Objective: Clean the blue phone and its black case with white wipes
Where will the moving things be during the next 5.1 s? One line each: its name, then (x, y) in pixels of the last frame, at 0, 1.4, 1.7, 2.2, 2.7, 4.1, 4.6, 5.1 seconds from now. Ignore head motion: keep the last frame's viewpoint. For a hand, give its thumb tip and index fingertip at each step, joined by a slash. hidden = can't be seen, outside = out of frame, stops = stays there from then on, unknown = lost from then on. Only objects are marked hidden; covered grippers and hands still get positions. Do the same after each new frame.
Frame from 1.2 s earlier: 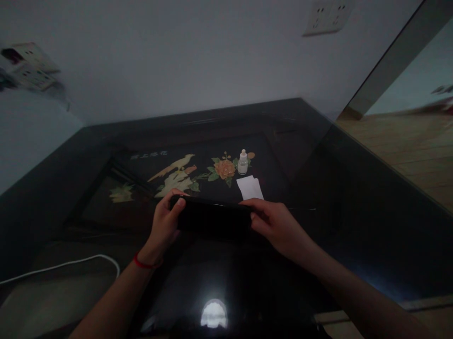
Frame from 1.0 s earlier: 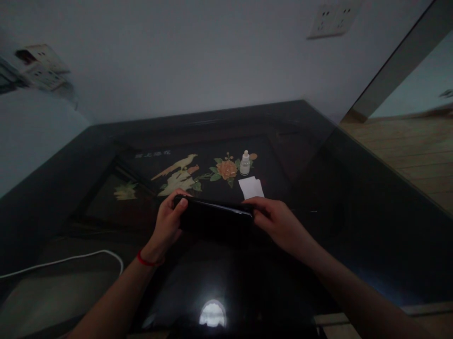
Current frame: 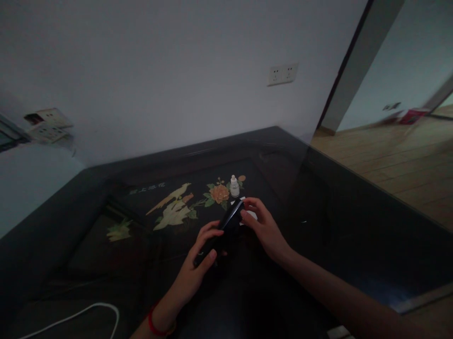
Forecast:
blue phone: (224, 226) (198, 231) (200, 231) (214, 220) (217, 212) (224, 219) stops
black phone case: (218, 234) (203, 235) (181, 224) (194, 222) (193, 220) (194, 224) (189, 220) (189, 220)
left hand: (214, 249)/(221, 236) (203, 240)/(192, 212) (174, 225)/(164, 212) (189, 221)/(182, 205) (183, 218)/(178, 203) (200, 204)/(197, 187) (236, 185)/(231, 183) (237, 186)/(232, 185)
right hand: (242, 211)/(242, 205) (203, 215)/(207, 192) (214, 197)/(219, 179) (197, 200)/(207, 186) (208, 194)/(213, 187) (248, 200)/(242, 192) (230, 179)/(234, 176) (231, 178)/(233, 177)

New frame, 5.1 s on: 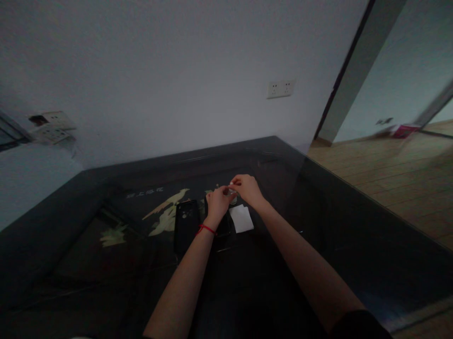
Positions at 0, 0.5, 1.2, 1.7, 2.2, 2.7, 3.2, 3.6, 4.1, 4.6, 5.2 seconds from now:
black phone case: (186, 226) (186, 226) (186, 226) (186, 226) (186, 226) (186, 226) (186, 226) (186, 226) (186, 226) (189, 225) (212, 240)
white wipe: (241, 218) (241, 218) (241, 218) (241, 218) (241, 218) (241, 218) (241, 218) (241, 218) (239, 217) (237, 216) (247, 205)
small white bottle cap: (231, 185) (230, 184) (231, 185) (243, 181) (240, 199) (233, 174) (231, 180) stops
left hand: (235, 193)/(230, 192) (235, 194)/(230, 192) (234, 194)/(230, 191) (236, 191)/(232, 188) (236, 191)/(232, 187) (236, 192)/(232, 188) (236, 193)/(232, 188) (236, 194)/(232, 189) (212, 193)/(207, 189) (183, 224)/(179, 219) (208, 241)/(209, 229)
right hand: (229, 185)/(231, 185) (231, 184)/(225, 183) (230, 184)/(228, 185) (245, 176)/(243, 176) (242, 195)/(242, 197) (234, 169)/(234, 170) (229, 183)/(231, 180) (233, 182)/(244, 182) unknown

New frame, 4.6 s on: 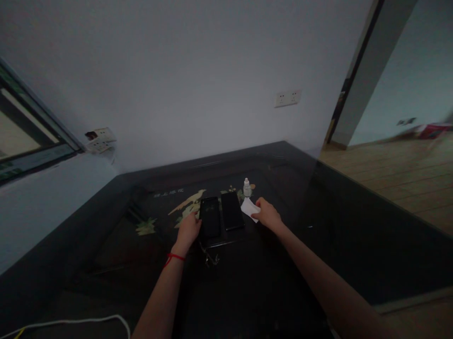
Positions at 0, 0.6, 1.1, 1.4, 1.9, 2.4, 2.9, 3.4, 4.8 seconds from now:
black phone case: (210, 218) (232, 226) (229, 227) (230, 229) (245, 244) (245, 249) (245, 248) (240, 241) (228, 231)
white wipe: (251, 210) (261, 198) (238, 234) (242, 238) (250, 216) (249, 211) (248, 217) (239, 234) (235, 255)
left hand: (203, 218)/(200, 214) (228, 228)/(227, 220) (226, 232)/(222, 221) (225, 233)/(224, 222) (239, 251)/(232, 230) (240, 252)/(238, 233) (241, 251)/(234, 234) (227, 230)/(236, 232) (213, 228)/(226, 225)
right hand: (252, 209)/(255, 206) (265, 203)/(261, 199) (246, 237)/(235, 235) (245, 241)/(234, 241) (256, 218)/(244, 209) (258, 214)/(244, 208) (251, 220)/(240, 216) (243, 239)/(233, 235) (235, 260)/(223, 255)

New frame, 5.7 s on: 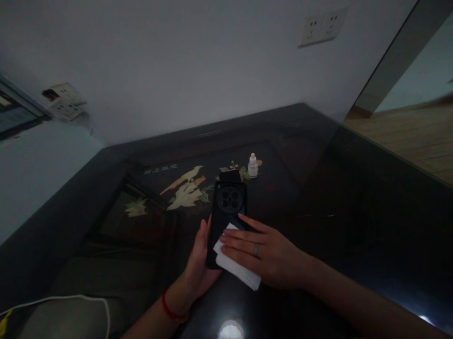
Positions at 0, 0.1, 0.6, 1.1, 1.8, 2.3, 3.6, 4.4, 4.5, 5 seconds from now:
black phone case: (227, 226) (229, 227) (221, 222) (217, 221) (215, 221) (226, 230) (226, 231) (218, 221) (222, 225) (232, 247)
white wipe: (236, 258) (237, 252) (237, 272) (241, 246) (249, 238) (243, 249) (253, 222) (248, 265) (255, 223) (255, 210)
left hand: (211, 219)/(226, 213) (213, 220)/(227, 213) (201, 216)/(216, 205) (198, 231)/(196, 209) (203, 229)/(205, 209) (210, 220)/(235, 219) (216, 223)/(224, 208) (211, 215)/(221, 207) (212, 217)/(229, 214) (220, 224)/(245, 231)
right hand: (239, 261)/(222, 252) (242, 252)/(225, 243) (237, 273)/(224, 267) (245, 241)/(229, 233) (247, 236)/(235, 235) (249, 246)/(231, 240) (258, 220)/(242, 215) (249, 261)/(233, 257) (258, 225)/(241, 217) (260, 211)/(243, 206)

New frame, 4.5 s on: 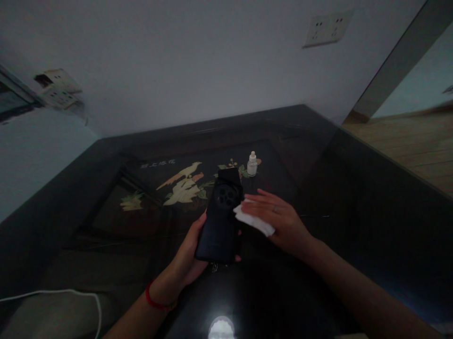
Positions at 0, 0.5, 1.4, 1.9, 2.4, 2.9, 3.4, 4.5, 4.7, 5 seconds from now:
black phone case: (219, 221) (230, 243) (223, 224) (242, 240) (234, 230) (238, 235) (234, 230) (238, 239) stops
white wipe: (253, 219) (253, 207) (246, 226) (259, 208) (249, 228) (252, 210) (253, 218) (242, 231) (250, 228) (248, 214)
left hand: (210, 213)/(227, 211) (218, 219)/(242, 228) (207, 226)/(210, 204) (228, 229)/(232, 215) (218, 220)/(222, 210) (227, 226)/(230, 209) (217, 222)/(221, 206) (223, 229)/(229, 213) (220, 224)/(226, 212) (225, 227)/(227, 216)
right hand: (256, 222)/(239, 213) (258, 208)/(242, 203) (246, 232)/(232, 221) (265, 209)/(248, 194) (252, 227)/(238, 224) (256, 210)/(242, 205) (259, 220)/(239, 211) (246, 230)/(230, 224) (254, 228)/(237, 222) (254, 214)/(238, 210)

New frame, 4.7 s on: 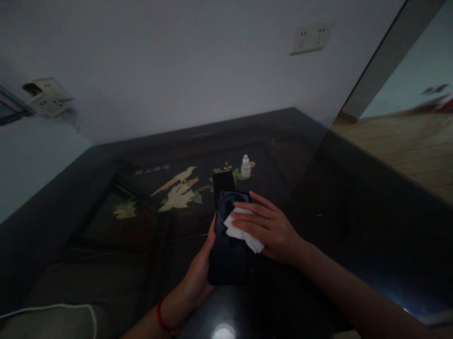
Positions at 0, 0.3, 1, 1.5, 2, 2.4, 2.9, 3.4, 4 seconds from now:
white wipe: (243, 230) (241, 216) (247, 212) (237, 232) (251, 212) (237, 232) (243, 213) (245, 225) (239, 231)
right hand: (247, 230)/(230, 225) (247, 216)/(232, 212) (256, 213)/(236, 204) (245, 229)/(229, 223) (258, 215)/(240, 202) (242, 233)/(226, 227) (251, 216)/(233, 210) (252, 225)/(232, 212) (244, 230)/(226, 221)

